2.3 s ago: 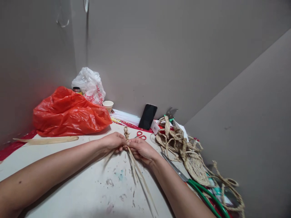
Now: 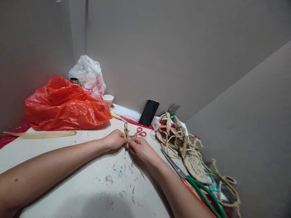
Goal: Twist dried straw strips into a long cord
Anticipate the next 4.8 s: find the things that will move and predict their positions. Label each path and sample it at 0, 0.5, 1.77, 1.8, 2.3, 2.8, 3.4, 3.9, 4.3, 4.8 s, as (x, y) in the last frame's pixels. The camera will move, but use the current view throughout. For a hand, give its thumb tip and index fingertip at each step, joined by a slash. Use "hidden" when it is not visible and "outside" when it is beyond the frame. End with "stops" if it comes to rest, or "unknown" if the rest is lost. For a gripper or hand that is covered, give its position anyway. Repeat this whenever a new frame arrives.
left hand: (128, 141)/(127, 147) (129, 141)/(123, 143) (124, 141)/(123, 146) (124, 141)/(122, 146) (122, 151)/(124, 147) (132, 144)/(131, 150) (128, 140)/(126, 144) (132, 141)/(126, 145) (129, 142)/(123, 144) (129, 142)/(125, 143)
right hand: (128, 142)/(127, 149) (126, 148)/(125, 150) (125, 141)/(130, 146) (125, 141)/(130, 146) (125, 142)/(132, 146) (128, 141)/(131, 146) (128, 142)/(129, 145) (124, 143)/(125, 148) (128, 144)/(130, 152) (123, 150)/(125, 159)

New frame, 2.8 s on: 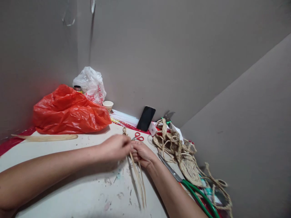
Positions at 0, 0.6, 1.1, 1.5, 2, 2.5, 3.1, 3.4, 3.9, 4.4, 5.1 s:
braided straw cord: (125, 134) (126, 141) (125, 142) (125, 141) (125, 140) (123, 139) (123, 141) (125, 143) (124, 144) (124, 144) (125, 140)
dried straw strip: (46, 138) (46, 138) (46, 138) (46, 138) (46, 138) (46, 138) (46, 138) (46, 138) (54, 141) (82, 164) (117, 170)
left hand: (130, 147)/(129, 153) (126, 144)/(125, 148) (130, 145)/(125, 149) (128, 145)/(122, 148) (127, 146)/(123, 147) (130, 145)/(124, 147) (125, 149)/(121, 147) (111, 147)/(109, 148) (72, 141)/(60, 139) (95, 143)/(91, 143) (126, 147)/(123, 145)
right hand: (126, 145)/(129, 149) (126, 145)/(127, 149) (123, 147)/(124, 152) (127, 148)/(128, 155) (122, 153)/(124, 162) (124, 140)/(126, 150) (122, 143)/(126, 150) (124, 143)/(130, 149) (123, 144)/(128, 150) (123, 144)/(129, 150) (126, 141)/(128, 148)

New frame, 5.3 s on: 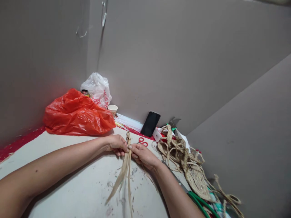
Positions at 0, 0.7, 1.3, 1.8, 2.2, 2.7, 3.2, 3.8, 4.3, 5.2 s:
dried straw strip: (120, 177) (121, 150) (86, 143) (55, 136) stops
left hand: (130, 153)/(127, 150) (120, 132)/(119, 132) (86, 127)/(84, 128) (129, 139)/(128, 141) (123, 135)/(122, 135) (127, 143)/(127, 143) (129, 146)/(127, 145) (127, 148)/(126, 148) (127, 148)/(125, 148) (126, 153)/(129, 148)

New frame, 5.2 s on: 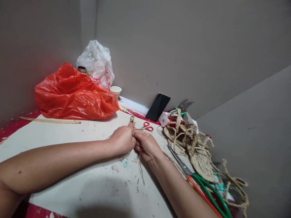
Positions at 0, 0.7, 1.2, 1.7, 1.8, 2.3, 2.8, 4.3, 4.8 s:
left hand: (131, 138)/(134, 132) (134, 133)/(134, 137) (136, 134)/(134, 140) (133, 136)/(133, 138) (132, 136)/(133, 139) (132, 136)/(131, 139) (133, 136)/(132, 137) (136, 136)/(134, 134) (136, 135)/(134, 134)
right hand: (131, 133)/(135, 136) (134, 134)/(132, 131) (133, 135)/(131, 127) (132, 137)/(131, 127) (132, 137)/(130, 127) (135, 138)/(139, 145) (128, 145)/(128, 154) (135, 139)/(132, 140) (133, 135)/(131, 138)

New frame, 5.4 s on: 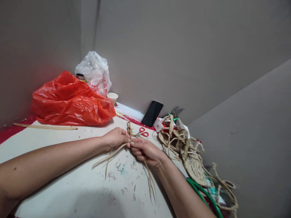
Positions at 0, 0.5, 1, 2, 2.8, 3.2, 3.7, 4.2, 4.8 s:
braided straw cord: (130, 134) (130, 134) (129, 135) (129, 127) (130, 136) stops
left hand: (130, 142)/(131, 140) (130, 141)/(131, 138) (126, 140)/(126, 144) (138, 142)/(140, 143) (131, 144)/(130, 149) (130, 145)/(128, 148) (130, 145)/(128, 148) (132, 145)/(128, 147) (133, 144)/(128, 146)
right hand: (130, 144)/(130, 146) (130, 139)/(132, 146) (128, 140)/(132, 147) (133, 140)/(135, 145) (129, 145)/(130, 150) (132, 145)/(136, 152) (132, 148)/(134, 157) (128, 151)/(127, 158) (132, 137)/(131, 145)

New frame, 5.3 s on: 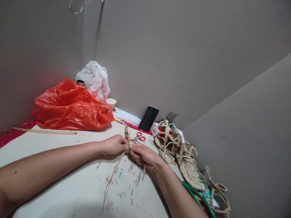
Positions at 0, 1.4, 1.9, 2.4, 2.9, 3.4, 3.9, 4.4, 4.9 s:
braided straw cord: (128, 139) (126, 141) (127, 145) (128, 147) (128, 145) (129, 143) (132, 139) stops
dried straw strip: (45, 131) (45, 131) (45, 131) (45, 131) (45, 131) (71, 139) (94, 145) (100, 157) (111, 164)
right hand: (129, 146)/(134, 153) (127, 147)/(130, 152) (124, 150)/(128, 154) (122, 148)/(125, 156) (127, 150)/(131, 155) (129, 147)/(133, 152) (132, 145)/(134, 150) stops

